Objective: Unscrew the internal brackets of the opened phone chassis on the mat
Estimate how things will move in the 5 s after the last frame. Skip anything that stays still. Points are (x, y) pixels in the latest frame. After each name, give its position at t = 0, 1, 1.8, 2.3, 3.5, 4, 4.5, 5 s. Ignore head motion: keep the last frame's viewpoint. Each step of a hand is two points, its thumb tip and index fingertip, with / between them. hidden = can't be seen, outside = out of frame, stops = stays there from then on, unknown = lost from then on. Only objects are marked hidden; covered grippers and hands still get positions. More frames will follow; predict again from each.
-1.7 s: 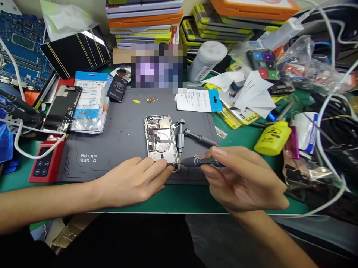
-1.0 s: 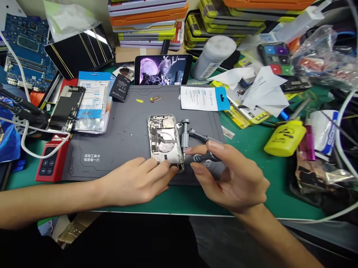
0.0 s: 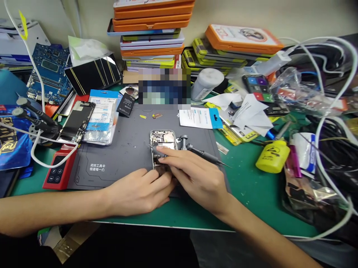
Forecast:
gray precision screwdriver: (161, 154) (204, 179) (204, 178) (205, 178) (195, 174) (189, 175) (186, 179) (189, 178)
left hand: (170, 198)/(171, 181) (173, 195)/(175, 181) (174, 192)/(177, 181) (175, 193)/(178, 179) (167, 191)/(171, 183) (163, 189)/(172, 183) (165, 190)/(172, 182) (168, 192)/(172, 182)
right hand: (173, 164)/(160, 162) (203, 180)/(225, 154) (203, 180)/(226, 154) (203, 180)/(225, 155) (179, 177)/(211, 162) (180, 180)/(204, 170) (188, 181)/(200, 172) (190, 183)/(201, 173)

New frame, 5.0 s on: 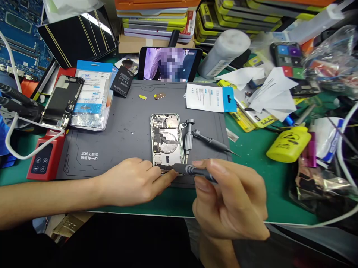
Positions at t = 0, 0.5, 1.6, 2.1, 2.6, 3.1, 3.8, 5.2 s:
gray precision screwdriver: (194, 170) (198, 169) (224, 165) (211, 167) (207, 164) (207, 166) (208, 167) (207, 169)
left hand: (166, 182)/(170, 172) (159, 177)/(172, 171) (166, 184)/(175, 169) (169, 186)/(176, 170) (171, 184)/(176, 170) (170, 184)/(176, 170) (166, 181)/(177, 170) (166, 181)/(177, 170)
right hand: (193, 175)/(213, 168) (184, 170)/(225, 165) (236, 164)/(254, 141) (213, 167)/(236, 142) (205, 166)/(226, 141) (204, 168)/(226, 143) (204, 168)/(227, 144) (202, 170)/(228, 143)

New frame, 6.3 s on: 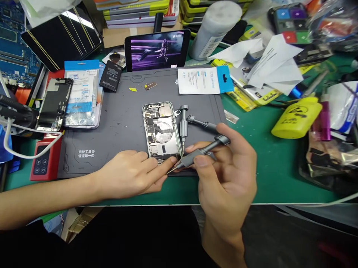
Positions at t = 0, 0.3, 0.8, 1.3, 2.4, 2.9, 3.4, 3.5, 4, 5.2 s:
gray precision screwdriver: (200, 153) (199, 154) (202, 153) (201, 153) (200, 154) (201, 153) (231, 165) (224, 166) (205, 158) (195, 163)
left hand: (162, 172)/(171, 160) (162, 173)/(172, 159) (164, 174)/(173, 160) (163, 174)/(172, 159) (163, 174)/(172, 159) (162, 174)/(172, 159) (161, 169)/(166, 155) (160, 167)/(164, 153) stops
right hand: (194, 156)/(217, 126) (194, 155)/(218, 126) (198, 156)/(221, 127) (198, 157)/(222, 128) (196, 156)/(219, 126) (196, 156)/(219, 128) (195, 166)/(281, 157) (193, 165)/(266, 156) (184, 161)/(232, 145) (191, 168)/(221, 160)

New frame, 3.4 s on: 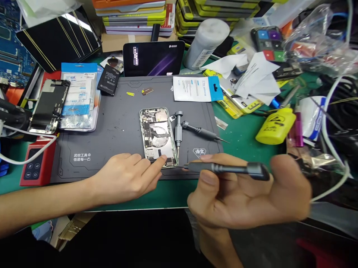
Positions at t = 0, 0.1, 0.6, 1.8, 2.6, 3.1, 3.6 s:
gray precision screwdriver: (224, 169) (217, 170) (200, 163) (191, 168) (187, 170) (185, 167) (226, 175)
right hand: (190, 170)/(267, 163) (188, 169)/(254, 163) (180, 165)/(225, 151) (186, 172)/(215, 165) (193, 176)/(215, 167) (190, 176)/(209, 167) (194, 172)/(301, 188)

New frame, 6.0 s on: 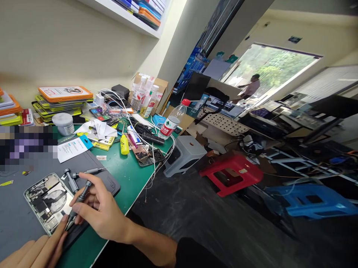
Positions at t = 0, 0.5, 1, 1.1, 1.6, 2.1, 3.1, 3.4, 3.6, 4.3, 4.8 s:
gray precision screwdriver: (80, 201) (80, 201) (81, 204) (83, 206) (85, 208) (88, 206) (90, 206) (89, 206) (90, 205) (91, 205) (97, 202)
right hand: (63, 219)/(76, 177) (63, 220)/(76, 177) (76, 210)/(81, 178) (79, 209)/(84, 179) (82, 209)/(87, 183) (85, 208)/(90, 181) (86, 207)/(90, 181) (86, 208)/(90, 181) (87, 208)/(90, 181) (87, 209)/(91, 181) (93, 208)/(97, 189)

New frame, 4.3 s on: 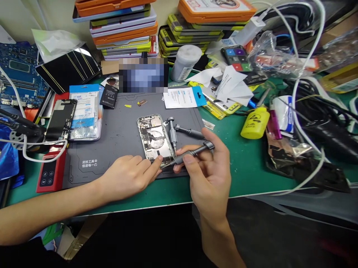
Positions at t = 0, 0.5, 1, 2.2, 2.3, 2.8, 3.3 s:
gray precision screwdriver: (190, 154) (219, 159) (203, 155) (194, 156) (195, 156) (195, 156) (209, 156)
right hand: (185, 155)/(201, 131) (199, 160)/(240, 146) (181, 160)/(216, 144) (186, 164)/(213, 135) (187, 163)/(213, 134) (184, 164)/(211, 137) (194, 163)/(239, 139)

